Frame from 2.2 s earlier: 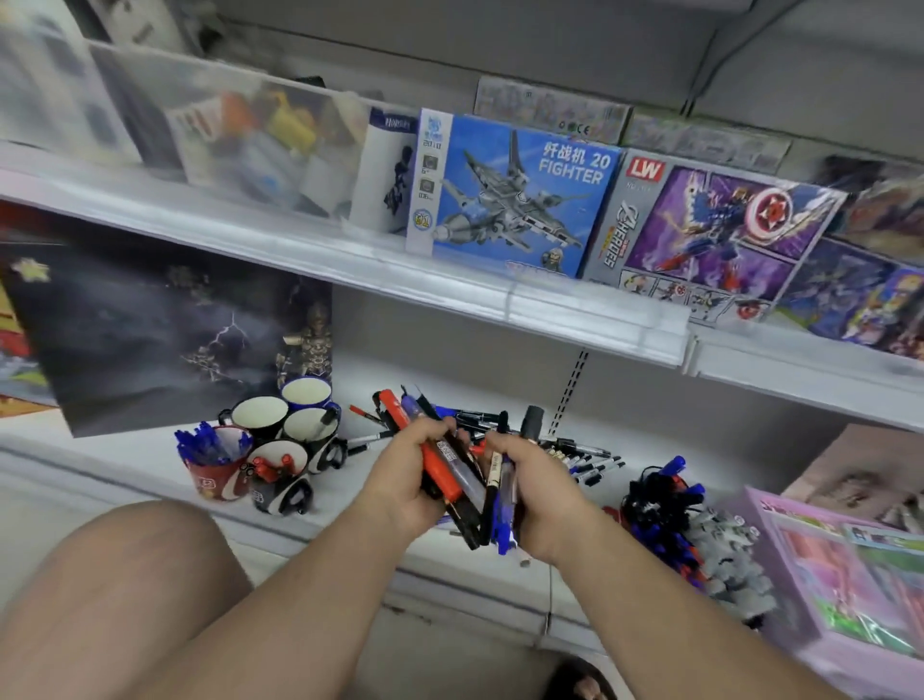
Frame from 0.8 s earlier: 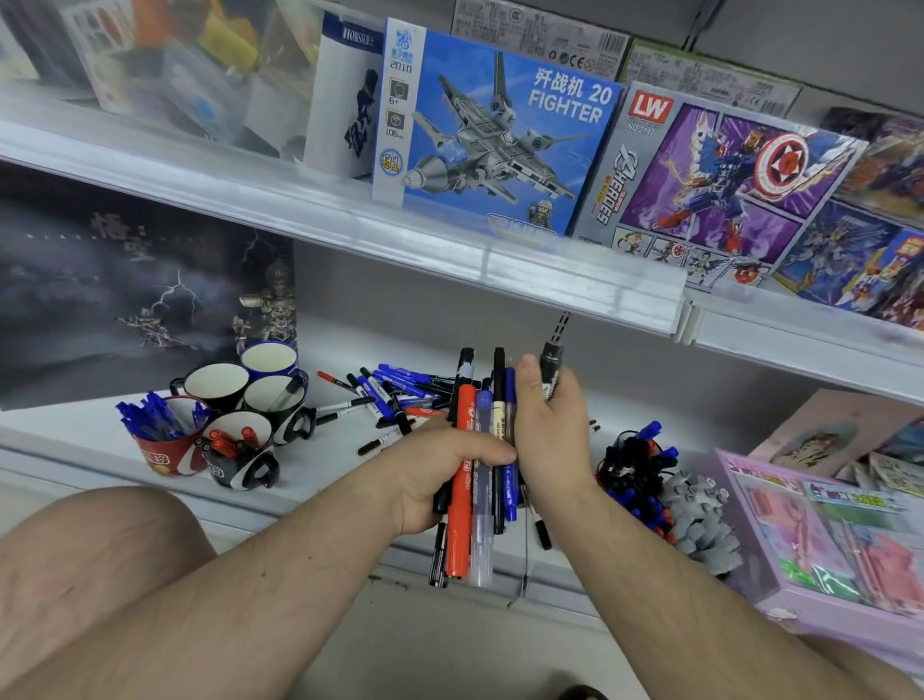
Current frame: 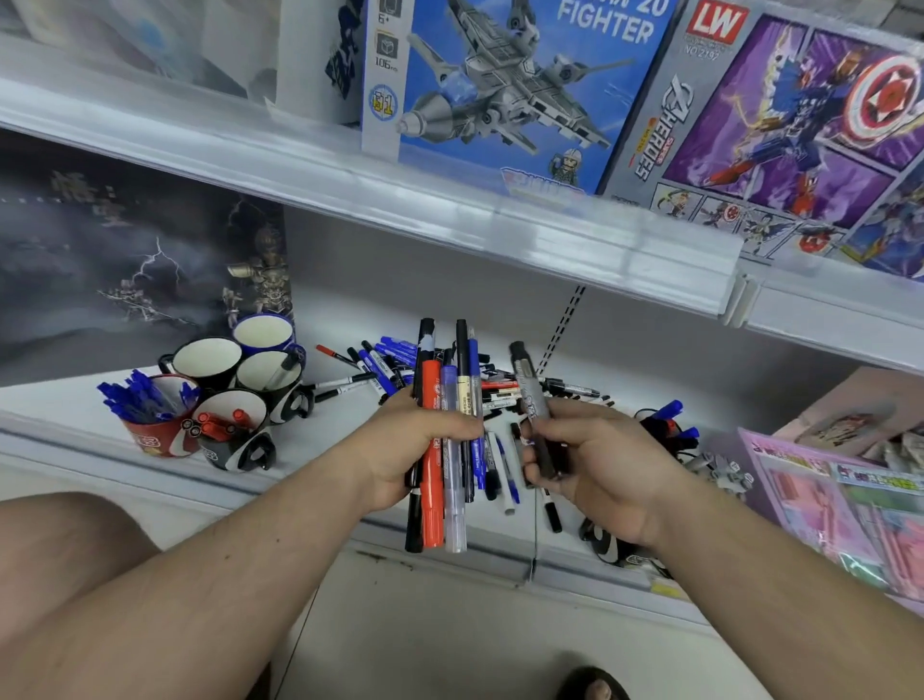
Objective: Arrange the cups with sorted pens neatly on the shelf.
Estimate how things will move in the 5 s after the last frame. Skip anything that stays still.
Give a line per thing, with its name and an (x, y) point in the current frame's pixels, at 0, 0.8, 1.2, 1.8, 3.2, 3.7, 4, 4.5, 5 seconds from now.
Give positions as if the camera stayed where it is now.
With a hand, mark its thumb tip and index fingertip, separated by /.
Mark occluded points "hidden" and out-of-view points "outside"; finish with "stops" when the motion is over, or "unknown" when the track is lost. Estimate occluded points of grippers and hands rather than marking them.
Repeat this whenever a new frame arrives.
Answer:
bunch of assorted pens: (442, 436) (214, 355) (150, 351) (154, 334) (351, 389) (353, 378) (356, 384) (378, 399) (507, 409)
grey marker with black cap: (536, 411) (393, 388) (302, 358) (281, 376) stops
blue gel pen: (475, 411) (249, 323) (185, 326) (187, 310) (422, 368) (436, 368) (445, 368) (460, 369) (586, 393)
translucent grey pen with blue tip: (452, 459) (230, 366) (170, 362) (169, 348) (368, 397) (370, 372) (377, 370) (414, 369) (539, 379)
red marker: (432, 455) (205, 364) (147, 363) (145, 350) (348, 398) (353, 373) (358, 371) (404, 387) (530, 404)
pair of white markers with black caps: hidden hidden hidden hidden hidden hidden hidden (373, 421) (505, 423)
thin black and cream pen: (463, 397) (235, 313) (172, 311) (173, 296) (373, 348) (364, 330) (401, 333) (436, 348) (541, 348)
left hand: (488, 438)/(479, 409) (260, 344)/(246, 334) (193, 343)/(183, 329) (194, 327)/(193, 310) (388, 377)/(384, 367) (391, 358)/(378, 355) (406, 371)/(391, 369) (433, 361)/(431, 384) (562, 396)/(561, 407)
right hand: (525, 431)/(510, 417) (432, 362)/(427, 351) (331, 343)/(336, 332) (290, 364)/(290, 367) (397, 414)/(396, 409) (343, 411)/(365, 383) (354, 418)/(372, 445) (423, 399)/(429, 421) (549, 396)/(562, 449)

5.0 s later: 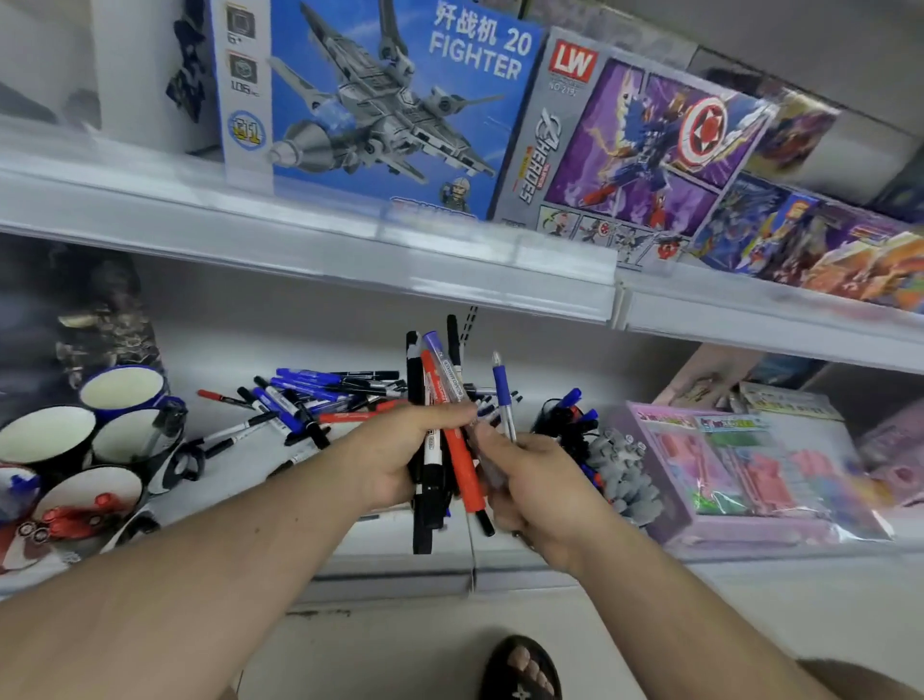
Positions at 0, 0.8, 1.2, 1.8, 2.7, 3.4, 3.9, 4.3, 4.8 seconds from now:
bunch of assorted pens: (432, 440) (468, 447) (520, 454) (540, 467) (530, 462) (520, 461) (486, 467) (454, 467) (393, 474)
blue gel pen: (505, 411) (686, 440) (761, 405) (732, 436) (667, 482) (647, 440) (544, 396) (509, 389) (457, 388)
translucent grey pen with blue tip: (459, 404) (612, 428) (686, 466) (676, 468) hidden hidden hidden hidden hidden
red marker: (453, 430) (489, 440) (538, 450) (558, 463) (546, 456) (535, 458) (513, 472) (483, 469) (424, 469)
pair of white markers with black caps: (432, 455) (474, 455) (526, 466) (546, 477) (536, 474) (522, 472) (496, 480) (462, 472) (399, 471)
thin black and cream pen: (456, 372) (493, 397) (543, 408) (561, 425) (549, 419) (545, 422) hidden hidden hidden
left hand: (484, 418)/(484, 428) (517, 434)/(505, 434) (557, 442)/(552, 447) (579, 459)/(571, 460) (563, 454)/(559, 455) (563, 455)/(552, 455) (539, 474)/(544, 449) (514, 454)/(510, 444) (451, 457)/(449, 451)
right hand: (472, 420)/(492, 471) (640, 445)/(631, 448) (712, 411)/(725, 432) (713, 446)/(713, 443) (661, 484)/(672, 499) (632, 455)/(632, 464) (499, 425)/(524, 437) (492, 419)/(503, 436) (427, 414)/(432, 429)

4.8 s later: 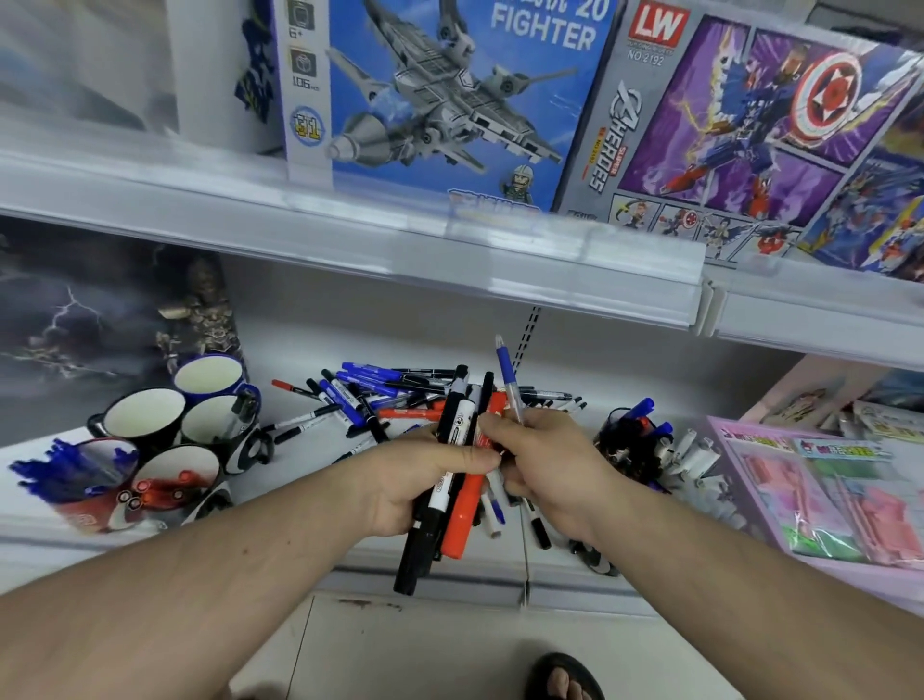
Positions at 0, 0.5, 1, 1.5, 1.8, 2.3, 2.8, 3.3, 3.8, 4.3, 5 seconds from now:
bunch of assorted pens: (442, 479) (226, 447) outside outside outside (109, 427) (200, 416) (240, 406) (237, 397) (278, 412) (446, 404)
blue gel pen: (513, 393) (337, 432) (140, 412) hidden hidden hidden hidden hidden hidden hidden hidden
red marker: (474, 476) (256, 440) outside outside (26, 413) (148, 393) (294, 416) (349, 384) (358, 418) (369, 413) (531, 431)
pair of white markers with black caps: (448, 476) (232, 450) outside outside outside (119, 421) (200, 416) (247, 405) (249, 412) (316, 428) (499, 429)
thin black and cream pen: hidden hidden hidden hidden hidden hidden (206, 354) (237, 345) (228, 340) hidden hidden
left hand: (503, 467)/(501, 460) (277, 425)/(273, 417) outside (0, 402)/outside (47, 401)/(29, 377) (165, 366)/(148, 383) (250, 380)/(235, 379) (274, 366)/(262, 375) (268, 361)/(256, 364) (320, 386)/(318, 383) (491, 382)/(486, 394)
right hand: (480, 418)/(484, 435) (340, 434)/(318, 415) (165, 399)/(157, 383) (118, 440)/(107, 455) (108, 396)/(99, 417) (151, 442)/(134, 449) (240, 450)/(264, 482) (296, 448)/(311, 459) (262, 450)/(266, 455) (348, 452)/(342, 452) (533, 469)/(515, 449)

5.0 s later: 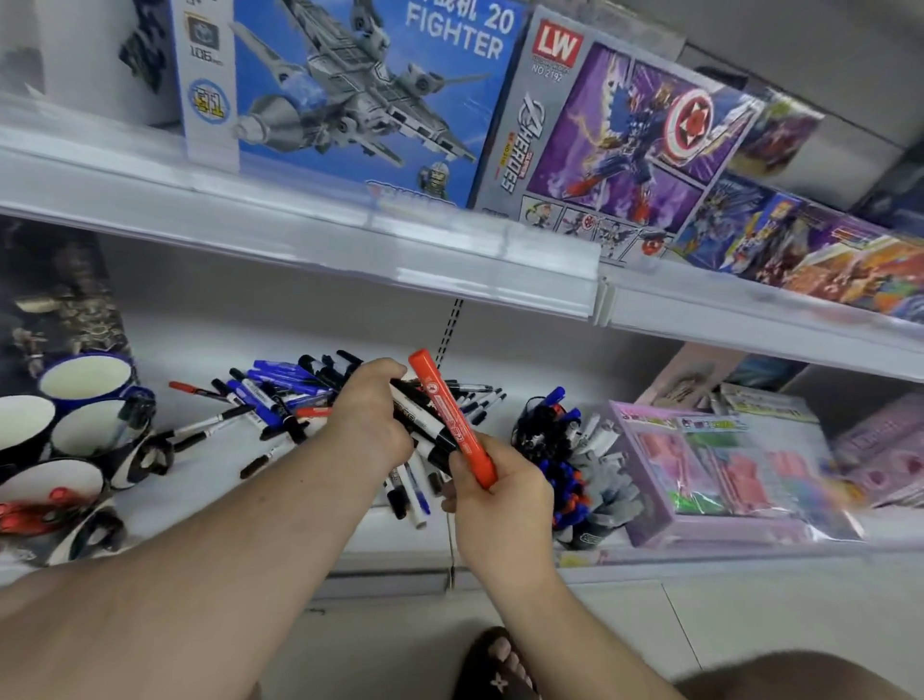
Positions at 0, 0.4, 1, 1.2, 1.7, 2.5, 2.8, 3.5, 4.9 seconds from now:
bunch of assorted pens: (368, 397) (353, 390) (395, 421) (389, 429) (31, 433) outside outside outside outside
red marker: (452, 419) (550, 424) (615, 433) (600, 431) (308, 385) (19, 482) (21, 461) (86, 435) hidden
pair of white markers with black caps: (422, 419) (463, 441) (505, 454) (501, 451) (225, 451) hidden hidden hidden hidden
thin black and cream pen: hidden hidden (421, 395) (411, 404) (70, 390) outside outside outside outside
left hand: (413, 374)/(409, 385) (391, 369)/(390, 376) (430, 432)/(431, 420) (425, 442)/(430, 423) (116, 431)/(108, 428) outside outside outside outside
right hand: (454, 454)/(437, 436) (522, 476)/(512, 454) (573, 480)/(566, 472) (563, 476)/(557, 467) (291, 434)/(284, 431) (58, 481)/(67, 476) outside/(13, 490) (72, 414)/(68, 416) (91, 383)/(76, 371)

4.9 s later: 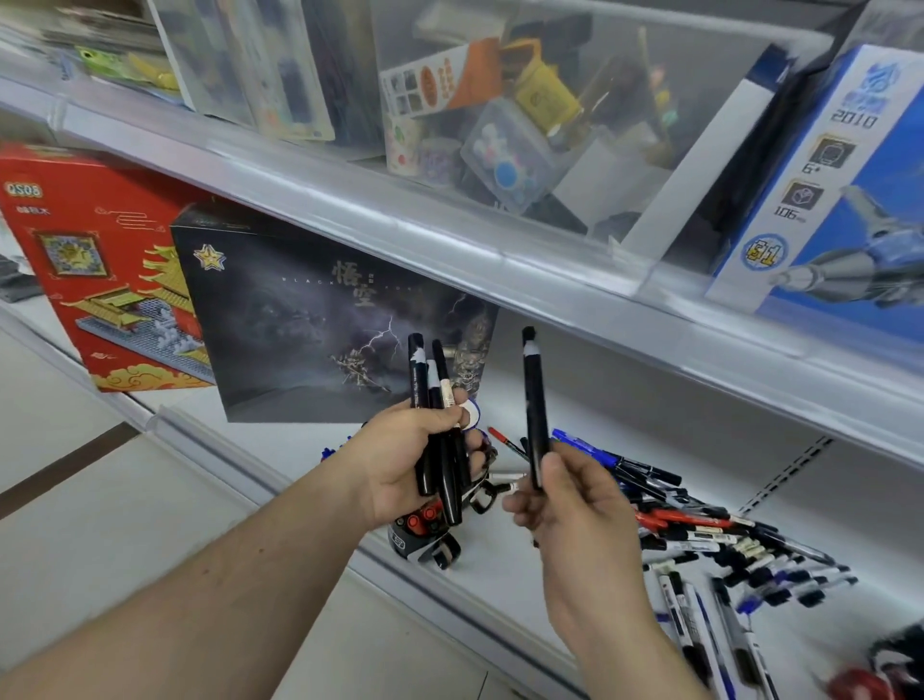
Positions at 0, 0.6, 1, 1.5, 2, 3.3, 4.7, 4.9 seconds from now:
bunch of assorted pens: (439, 430) (417, 403) (358, 380) (328, 393) (360, 388) (346, 400) hidden hidden
black markers with grey labels: (536, 408) (470, 402) (474, 431) (452, 415) (412, 452) hidden hidden hidden
thin black and cream pen: (448, 394) (422, 375) (382, 375) (335, 376) (362, 365) (342, 390) (460, 418) (458, 423)
left hand: (466, 411)/(476, 396) (449, 391)/(451, 368) (380, 356)/(391, 362) (356, 379)/(363, 376) (376, 357)/(390, 372) (350, 393)/(361, 386) (475, 435)/(469, 422) (476, 440)/(463, 426)
right hand: (543, 462)/(535, 447) (468, 457)/(456, 447) (517, 479)/(508, 457) (478, 421)/(468, 427) (420, 434)/(417, 435) (436, 420)/(435, 416) (474, 410)/(468, 413) (466, 410)/(469, 407)

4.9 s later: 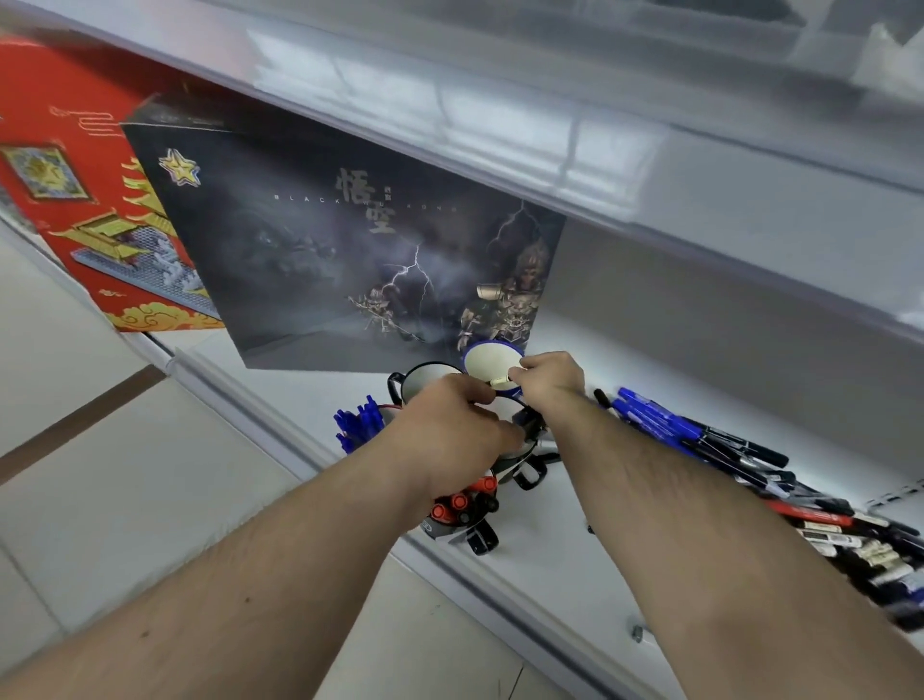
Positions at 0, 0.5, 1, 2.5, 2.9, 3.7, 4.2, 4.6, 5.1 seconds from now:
blue pen and white pen pair: hidden outside hidden (667, 586) (671, 609) outside outside outside outside
bunch of black and white markers: (803, 646) (803, 646) (803, 646) (775, 678) outside outside outside outside outside
grey marker with black cap: hidden hidden hidden (770, 601) (808, 619) outside outside outside outside
left hand: (522, 425)/(505, 399) (738, 571)/(732, 527) outside (681, 611)/(655, 598) (685, 582)/(692, 571) outside outside outside outside
right hand: (512, 366)/(516, 362) (663, 516)/(659, 529) outside (742, 648)/(782, 623) (794, 689)/(809, 657) outside outside outside outside

